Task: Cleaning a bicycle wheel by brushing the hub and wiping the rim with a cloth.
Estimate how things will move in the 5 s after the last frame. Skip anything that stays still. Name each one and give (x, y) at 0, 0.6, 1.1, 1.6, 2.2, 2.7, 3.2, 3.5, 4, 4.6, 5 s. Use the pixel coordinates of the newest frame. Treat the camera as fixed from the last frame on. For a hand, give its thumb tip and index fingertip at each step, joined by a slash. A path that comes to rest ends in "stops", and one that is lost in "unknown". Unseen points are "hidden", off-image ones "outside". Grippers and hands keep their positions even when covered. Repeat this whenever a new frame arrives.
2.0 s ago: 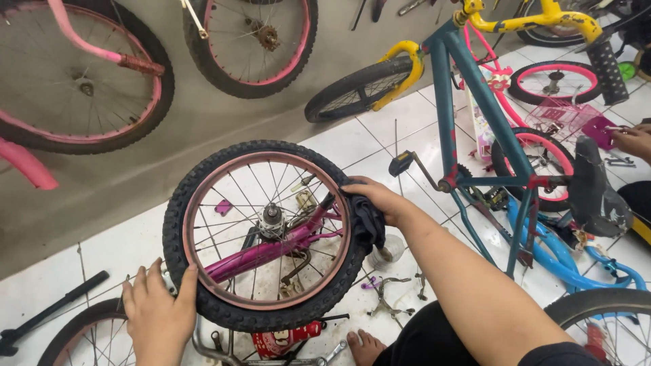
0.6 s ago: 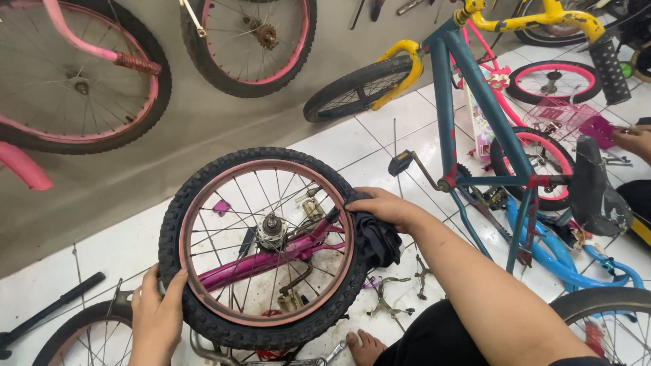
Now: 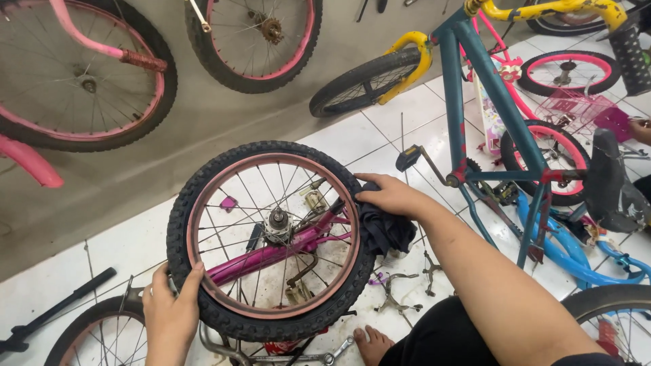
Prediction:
dark navy cloth: (384, 228) (382, 226) (380, 226) (380, 230) (391, 220) (392, 193) (380, 217) (381, 219) (373, 224) (363, 215) (355, 200)
right hand: (362, 198)/(357, 181) (361, 199)/(357, 183) (357, 203)/(359, 179) (354, 192)/(367, 196) (363, 196)/(370, 188) (374, 161)/(375, 162) (358, 196)/(359, 192) (360, 201)/(362, 196) (357, 196)/(361, 190) (345, 181)/(352, 176) (331, 172)/(339, 169)

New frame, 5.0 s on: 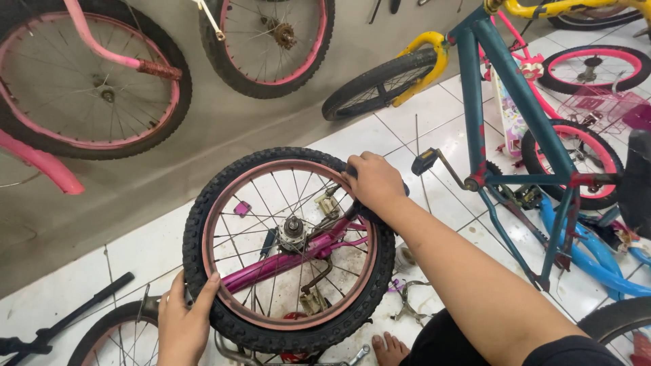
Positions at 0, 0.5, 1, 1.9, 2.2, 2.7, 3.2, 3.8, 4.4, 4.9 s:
dark navy cloth: (370, 203) (377, 219) (358, 202) (378, 207) (380, 219) (384, 226) (391, 171) (394, 188) (359, 185) (397, 248)
left hand: (215, 278)/(195, 273) (210, 282)/(196, 275) (217, 283)/(199, 278) (217, 274)/(197, 271) (219, 272)/(198, 270) (215, 270)/(193, 270) (216, 270)/(192, 270) (216, 271)/(193, 272) (212, 269)/(190, 270) (207, 264)/(185, 266)
right hand: (346, 175)/(354, 172) (361, 190)/(363, 187) (341, 172)/(340, 169) (360, 178)/(359, 171) (358, 190)/(355, 183) (357, 200)/(352, 195) (387, 163)/(391, 128) (400, 158)/(394, 153) (361, 211)/(357, 205) (368, 233)/(365, 222)

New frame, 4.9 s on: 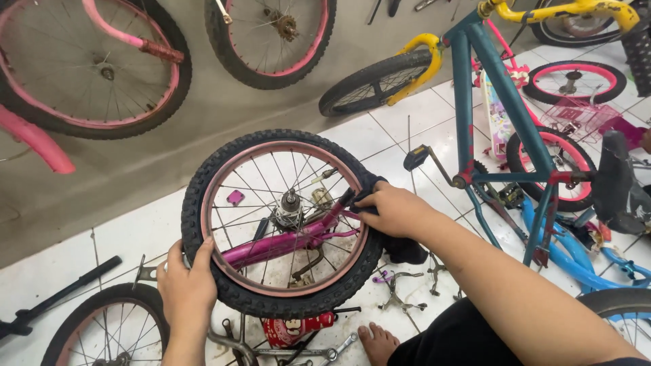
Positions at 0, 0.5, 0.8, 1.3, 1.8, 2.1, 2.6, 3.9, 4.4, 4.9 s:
pink-rimmed bicycle wheel with knobby tire: (287, 218) (287, 216) (289, 216) (284, 210) (294, 213) (288, 208) (294, 204) (289, 217) (291, 218) (297, 220)
dark navy cloth: (392, 232) (392, 267) (398, 277) (403, 266) (395, 278) (386, 266) (306, 245) (370, 199) (356, 183) (368, 209)
left hand: (208, 240)/(184, 244) (211, 236)/(188, 241) (215, 237)/(189, 242) (208, 234)/(179, 238) (217, 239)/(172, 265) (228, 245)/(227, 259) (232, 258)/(228, 254) (222, 269)/(219, 266) (226, 285)/(232, 274) (249, 293)/(229, 291)
right hand: (365, 217)/(361, 208) (359, 239)/(366, 231) (361, 245)/(375, 245) (366, 245)/(358, 237) (339, 266)/(347, 259) (329, 250)/(333, 244) (259, 271)/(248, 260) (388, 214)/(377, 212) (349, 210)/(342, 190) (347, 175)/(342, 166)

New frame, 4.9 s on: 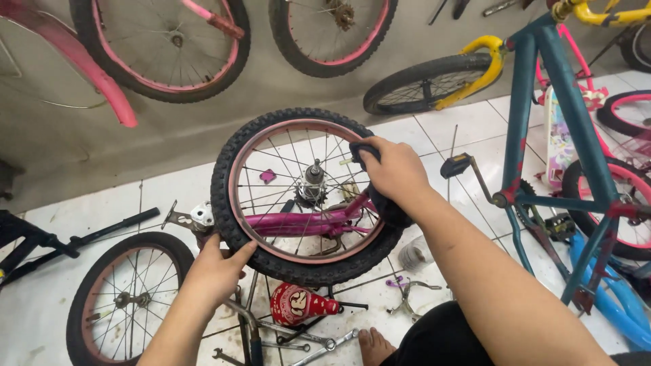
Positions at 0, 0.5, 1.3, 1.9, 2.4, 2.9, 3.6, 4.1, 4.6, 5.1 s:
dark navy cloth: (381, 193) (334, 200) (354, 167) (329, 196) (352, 170) (350, 175) (321, 174) (316, 171) stops
left hand: (251, 246)/(235, 243) (254, 250)/(222, 225) (249, 244)/(208, 220) (248, 251)/(203, 217) (248, 250)/(203, 216) (248, 244)/(204, 212) (250, 245)/(206, 207) stops
right hand: (366, 154)/(364, 147) (313, 177)/(311, 160) (369, 125)/(369, 119) (317, 185)/(314, 162) (370, 135)/(365, 119) (360, 133)/(351, 116) (319, 161)/(320, 146) (323, 182)/(314, 164) (321, 180)/(314, 163) (319, 176)/(316, 160)

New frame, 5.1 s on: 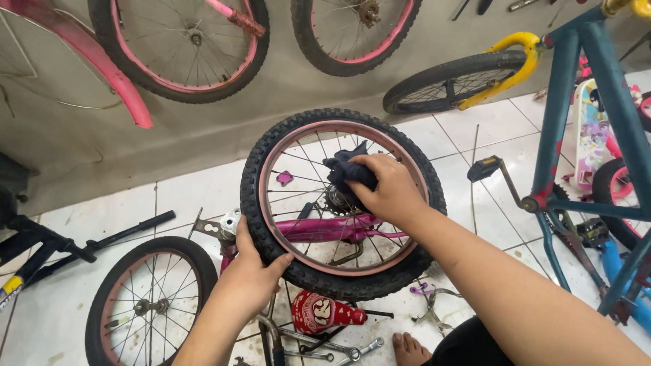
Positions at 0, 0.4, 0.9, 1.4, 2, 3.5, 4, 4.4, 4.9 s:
dark navy cloth: (351, 175) (356, 180) (362, 171) (352, 170) (373, 176) (351, 183) (355, 186) (378, 185) (442, 128)
right hand: (355, 183)/(352, 165) (364, 187)/(350, 165) (363, 181)/(356, 149) (347, 185)/(354, 163) (384, 177)/(363, 142) (354, 200)/(333, 168) (354, 198)/(347, 169) (376, 182)/(372, 163) (456, 129)/(462, 105)

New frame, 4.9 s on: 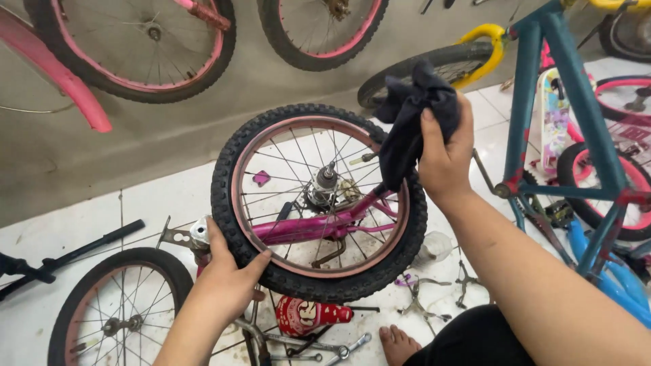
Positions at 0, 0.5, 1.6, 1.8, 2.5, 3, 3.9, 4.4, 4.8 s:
dark navy cloth: (415, 117) (347, 143) (378, 139) (374, 137) (385, 139) (369, 145) (385, 145) (380, 141) (408, 149)
left hand: (262, 256)/(202, 222) (269, 250)/(195, 224) stops
right hand: (429, 118)/(434, 93) (343, 173)/(332, 156) (373, 157)/(373, 138) (370, 150)/(367, 138) (368, 149)/(377, 152) (365, 170)/(357, 156) (366, 165)/(363, 153) (379, 137)/(374, 128) (382, 155)/(375, 154)

